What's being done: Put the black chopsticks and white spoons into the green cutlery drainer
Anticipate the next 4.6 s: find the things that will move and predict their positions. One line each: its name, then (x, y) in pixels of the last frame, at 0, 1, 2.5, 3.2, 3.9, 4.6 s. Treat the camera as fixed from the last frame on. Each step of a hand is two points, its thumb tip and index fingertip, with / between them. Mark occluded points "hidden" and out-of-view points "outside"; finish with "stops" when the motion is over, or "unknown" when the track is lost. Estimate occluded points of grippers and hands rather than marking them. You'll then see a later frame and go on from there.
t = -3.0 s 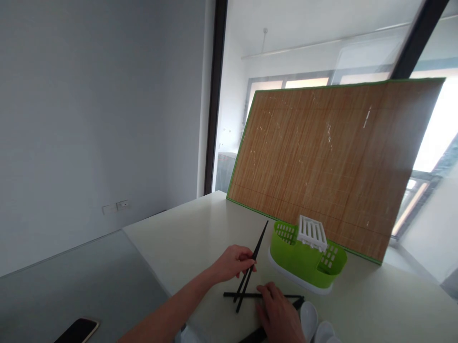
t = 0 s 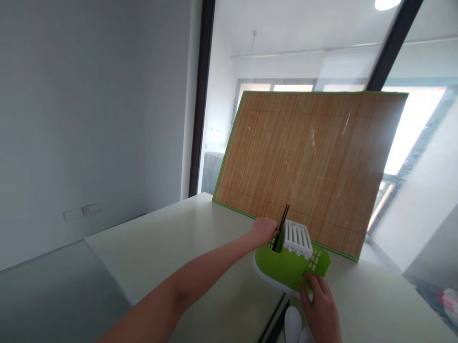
pair of black chopsticks: (277, 328) (277, 328) (268, 310) (262, 273) (258, 282) (271, 251)
right hand: (303, 284)/(303, 275) (301, 284)/(303, 277) (295, 294)/(291, 285) (254, 299)/(255, 294) (252, 301)/(252, 307) (269, 298)/(263, 291)

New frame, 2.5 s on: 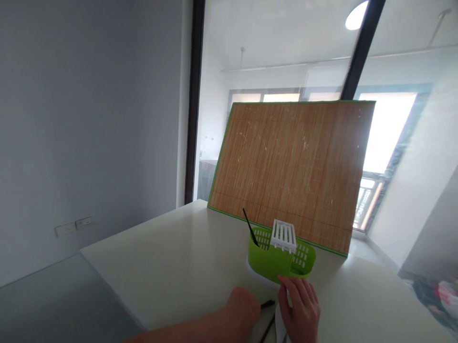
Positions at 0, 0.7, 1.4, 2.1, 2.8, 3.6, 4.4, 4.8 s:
pair of black chopsticks: (260, 308) (252, 271) (249, 279) (261, 250) (270, 229) stops
pair of black chopsticks: (268, 330) (268, 330) (268, 330) (268, 330) (268, 330) (268, 330) (255, 302) (272, 298)
left hand: (255, 323)/(260, 329) (255, 268)/(257, 268) (252, 269)/(254, 266) unknown
right hand: (283, 288)/(279, 279) (246, 296)/(247, 293) (244, 299)/(245, 305) (259, 294)/(254, 289) (260, 296)/(255, 295) (275, 287)/(273, 281) (253, 304)/(252, 301) (270, 293)/(265, 291)

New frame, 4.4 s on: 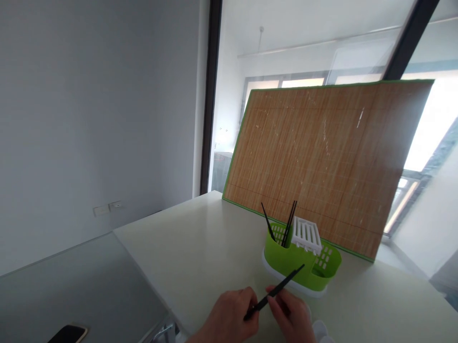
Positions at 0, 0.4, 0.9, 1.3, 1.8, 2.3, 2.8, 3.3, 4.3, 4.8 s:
pair of black chopsticks: (269, 226) (269, 226) (269, 226) (269, 226) (269, 226) (269, 226) (269, 226) (274, 227) (286, 228) (280, 226)
pair of black chopsticks: (270, 296) (293, 296) (274, 295) (269, 298) (268, 221) (285, 222) (288, 228) stops
left hand: (250, 314)/(254, 311) (283, 311)/(288, 313) (267, 316)/(271, 315) (275, 298)/(277, 276) (270, 213)/(271, 208) (289, 213)/(285, 212) (292, 221)/(287, 221) (275, 215)/(267, 221) (290, 217)/(283, 220) (277, 217)/(275, 215)
right hand: (270, 299)/(269, 296) (290, 292)/(285, 289) (269, 305)/(266, 302) (267, 307)/(262, 297) (270, 304)/(267, 294) (265, 305)/(261, 305) (264, 307)/(260, 308) (265, 306)/(261, 308) (270, 301)/(266, 304) (307, 298)/(305, 295)

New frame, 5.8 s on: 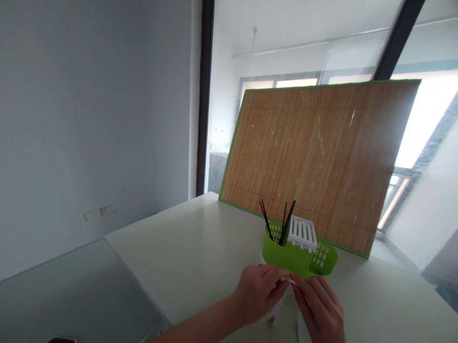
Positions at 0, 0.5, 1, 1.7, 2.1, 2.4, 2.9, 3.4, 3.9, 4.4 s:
white soup spoon: (281, 296) (275, 244) (269, 216) (279, 228) stops
white soup spoon: (303, 330) (303, 330) (303, 330) (303, 330) (303, 330) (303, 330) (305, 330) (285, 284) (281, 270) (277, 219)
left hand: (285, 285)/(291, 278) (265, 232)/(264, 234) (266, 203)/(262, 204) (277, 220)/(276, 219) (274, 217)/(274, 211) (283, 263)/(283, 265) (305, 317)/(303, 313) (287, 266)/(287, 264) (279, 252)/(281, 249) (278, 204)/(275, 205)
right hand: (296, 291)/(292, 276) (298, 293)/(296, 280) (294, 292)/(291, 281) (293, 290)/(288, 280) (296, 289)/(291, 280) (319, 280)/(318, 273) (320, 280)/(318, 273) (284, 290)/(286, 297) (280, 291)/(279, 295) (283, 289)/(280, 290)

